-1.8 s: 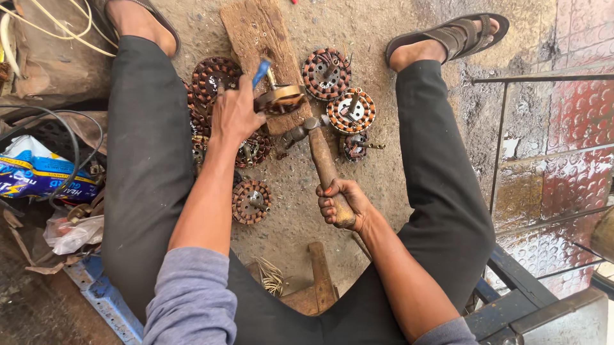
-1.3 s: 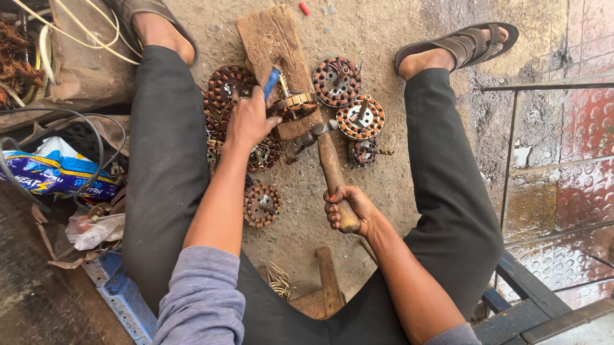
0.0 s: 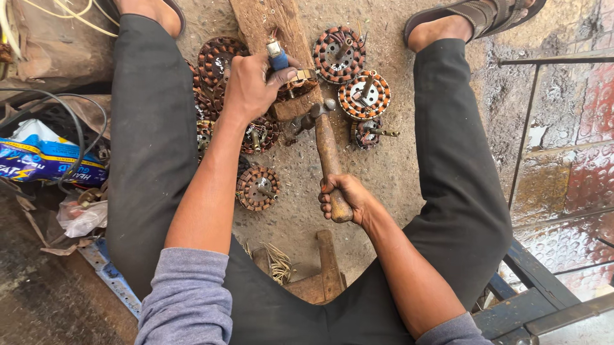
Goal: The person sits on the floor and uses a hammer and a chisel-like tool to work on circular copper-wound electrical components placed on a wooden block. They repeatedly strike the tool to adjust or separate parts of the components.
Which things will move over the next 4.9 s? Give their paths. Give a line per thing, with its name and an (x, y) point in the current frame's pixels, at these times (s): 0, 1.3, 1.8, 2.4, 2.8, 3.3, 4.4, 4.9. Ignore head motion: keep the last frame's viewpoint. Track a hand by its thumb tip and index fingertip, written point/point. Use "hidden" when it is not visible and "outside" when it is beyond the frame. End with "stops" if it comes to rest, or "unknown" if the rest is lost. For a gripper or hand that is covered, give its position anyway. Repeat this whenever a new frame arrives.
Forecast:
wooden-handled ball-peen hammer: (327, 151) (326, 152) (329, 139) (352, 161) (347, 161) (348, 161) (333, 145) (340, 171)
blue-handled chisel: (278, 62) (286, 71) (294, 83) (295, 85) (289, 86) (278, 74) (284, 75) (269, 56)
left hand: (294, 71)/(294, 63) (294, 76)/(290, 70) (293, 80)/(297, 76) (306, 94)/(298, 74) (299, 85)/(297, 70) (288, 67)/(289, 62) (290, 70)/(285, 64) (288, 61)/(275, 63)
right hand: (325, 189)/(327, 188) (324, 191)/(326, 194) (339, 227)/(346, 219) (360, 242)/(368, 227) (347, 216)/(352, 215) (353, 208)/(357, 209) (342, 212)/(347, 208) (345, 211)/(348, 217)

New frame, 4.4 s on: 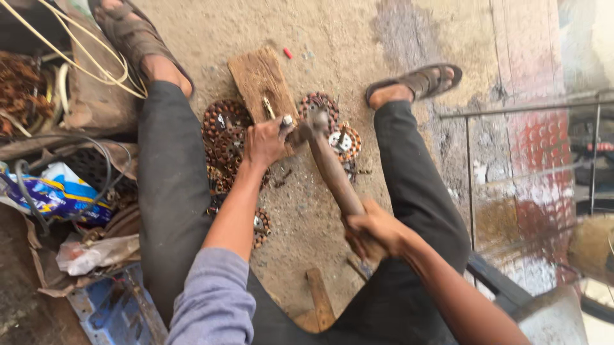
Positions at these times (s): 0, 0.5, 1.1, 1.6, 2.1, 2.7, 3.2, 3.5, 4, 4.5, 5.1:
wooden-handled ball-peen hammer: (332, 171) (334, 200) (336, 194) (364, 165) (346, 142) (379, 127) (350, 135) (328, 151) (323, 149) (332, 166) (325, 176)
blue-handled chisel: (285, 125) (274, 111) (285, 117) (283, 118) (288, 120) (291, 126) (285, 129) (287, 123) (279, 115) (271, 108) (271, 111)
left hand: (290, 120)/(285, 117) (288, 114)/(277, 116) (295, 118)/(292, 113) (295, 120)/(291, 114) (292, 118)/(284, 118) (276, 127)/(289, 115) (286, 131)/(282, 130) (288, 125)/(280, 124) (284, 120)/(279, 123) (277, 112)/(275, 108) (267, 141)/(258, 124)
right hand: (343, 225)/(347, 221) (341, 235)/(344, 240) (339, 228)/(342, 232) (371, 221)/(373, 216) (363, 202)/(365, 198) (387, 219)/(389, 208) (370, 215)/(370, 206) (346, 210)/(345, 203) (336, 202)/(337, 196) (333, 212)/(333, 208) (323, 209)/(322, 208)

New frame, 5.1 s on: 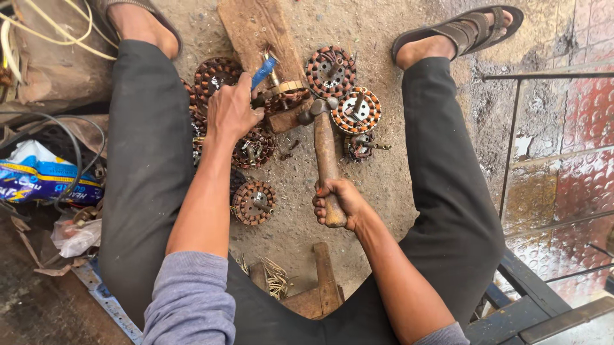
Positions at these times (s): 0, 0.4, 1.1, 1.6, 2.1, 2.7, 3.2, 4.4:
wooden-handled ball-peen hammer: (325, 153) (326, 153) (325, 151) (332, 153) (317, 156) (317, 157) (317, 158) (346, 162)
blue-handled chisel: (262, 75) (266, 79) (251, 77) (262, 74) (270, 71) (266, 75) (268, 86) (294, 99)
left hand: (259, 111)/(246, 91) (272, 111)/(260, 92) (270, 112)/(252, 96) (271, 106)/(257, 91) (281, 78)/(281, 71) (281, 82)/(283, 76) (283, 93)/(284, 86) (278, 90)/(295, 79)
right hand: (321, 192)/(321, 190) (319, 192)/(319, 190) (322, 186)/(319, 184) (332, 178)/(324, 178) (322, 188)/(317, 188) (316, 193)/(313, 191) (315, 193)/(312, 189) (368, 256)/(375, 237)

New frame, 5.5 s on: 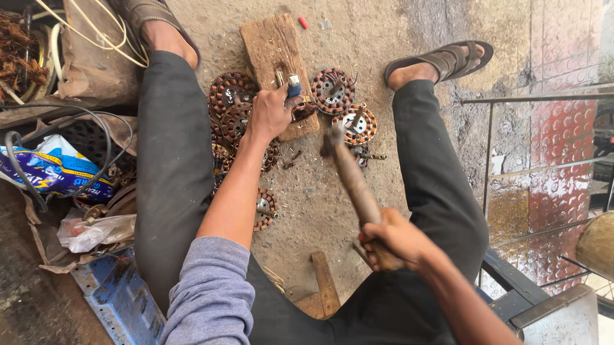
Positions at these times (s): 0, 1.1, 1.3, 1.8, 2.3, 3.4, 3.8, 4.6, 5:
wooden-handled ball-peen hammer: (355, 187) (349, 199) (366, 165) (486, 106) (358, 190) (348, 178) (370, 141) (346, 149) (392, 141)
blue-handled chisel: (293, 92) (290, 99) (287, 95) (295, 104) (283, 93) (293, 92) (290, 97) (300, 105) (299, 107)
left hand: (297, 97)/(293, 91) (286, 102)/(294, 94) (294, 100)/(294, 95) (288, 101)/(293, 101) (294, 94)/(283, 102) (304, 97)/(302, 92) (296, 102)/(293, 100) (287, 101)/(294, 98) (280, 106)/(298, 96)
right hand: (365, 235)/(366, 236) (362, 236)/(366, 240) (371, 218)/(372, 217) (396, 219)/(399, 186) (360, 222)/(361, 224) (351, 213)/(350, 217) (382, 215)/(381, 208) (362, 209)/(363, 201) (354, 204)/(358, 198)

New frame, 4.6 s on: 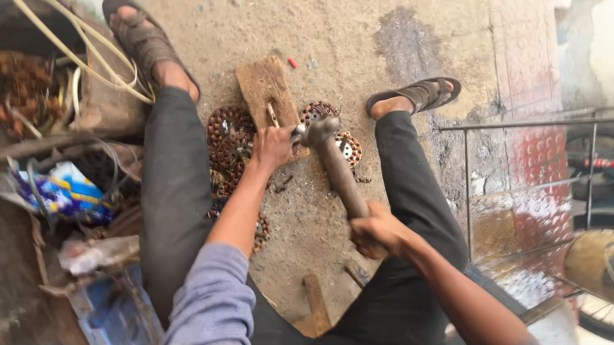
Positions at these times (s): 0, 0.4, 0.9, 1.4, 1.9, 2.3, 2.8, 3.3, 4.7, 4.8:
wooden-handled ball-peen hammer: (339, 171) (379, 162) (335, 163) (334, 163) (340, 159) (316, 147) (330, 187) (320, 189) stops
blue-handled chisel: (296, 133) (296, 135) (299, 131) (293, 141) (291, 129) (284, 120) (253, 102) (279, 114) (282, 121) (282, 122)
left hand: (284, 130)/(291, 127) (278, 134)/(294, 126) (288, 131)/(296, 126) (285, 132)/(294, 127) (285, 126)/(287, 123) (280, 123)/(280, 121) (277, 115)/(268, 107) (276, 141)/(271, 123) (295, 128)/(289, 122) (294, 126)/(289, 122)
right hand: (355, 226)/(355, 219) (347, 219)/(351, 214) (348, 216)/(353, 210) (352, 216)/(353, 213) (348, 213)/(346, 203) (331, 196)/(333, 191) (333, 227)/(332, 227) (322, 222)/(323, 224) stops

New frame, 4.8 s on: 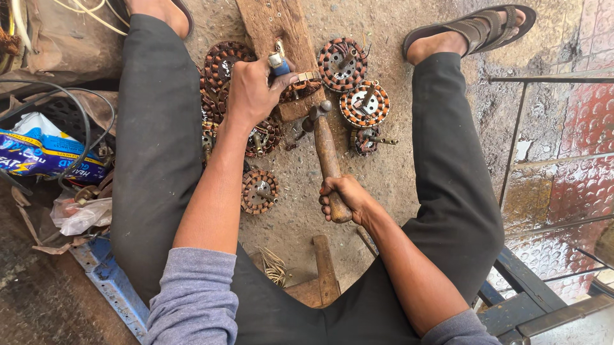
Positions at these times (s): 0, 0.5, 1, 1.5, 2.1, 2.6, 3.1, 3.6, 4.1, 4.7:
wooden-handled ball-peen hammer: (325, 151) (328, 150) (326, 149) (325, 148) (388, 138) (349, 198) (338, 179) (334, 144) (351, 151) (539, 145)
blue-handled chisel: (280, 68) (275, 62) (278, 64) (289, 79) (293, 79) (279, 50) (288, 69) (299, 75) (307, 83) (305, 81)
left hand: (295, 75)/(289, 69) (290, 65)/(285, 66) (297, 70)/(288, 67) (299, 78)/(295, 72) (293, 77)/(301, 70) (294, 61)/(290, 64) (299, 69)/(295, 65) (305, 85)/(303, 63) (306, 80)/(310, 68) (294, 75)/(304, 70)
right hand: (324, 189)/(326, 190) (325, 188)/(327, 191) (324, 188)/(325, 190) (324, 186)/(326, 187) (341, 229)/(353, 222) (347, 229)/(350, 230) (344, 215)/(344, 216) (336, 215)/(347, 215) (366, 211)/(368, 207) (383, 257)/(392, 241)

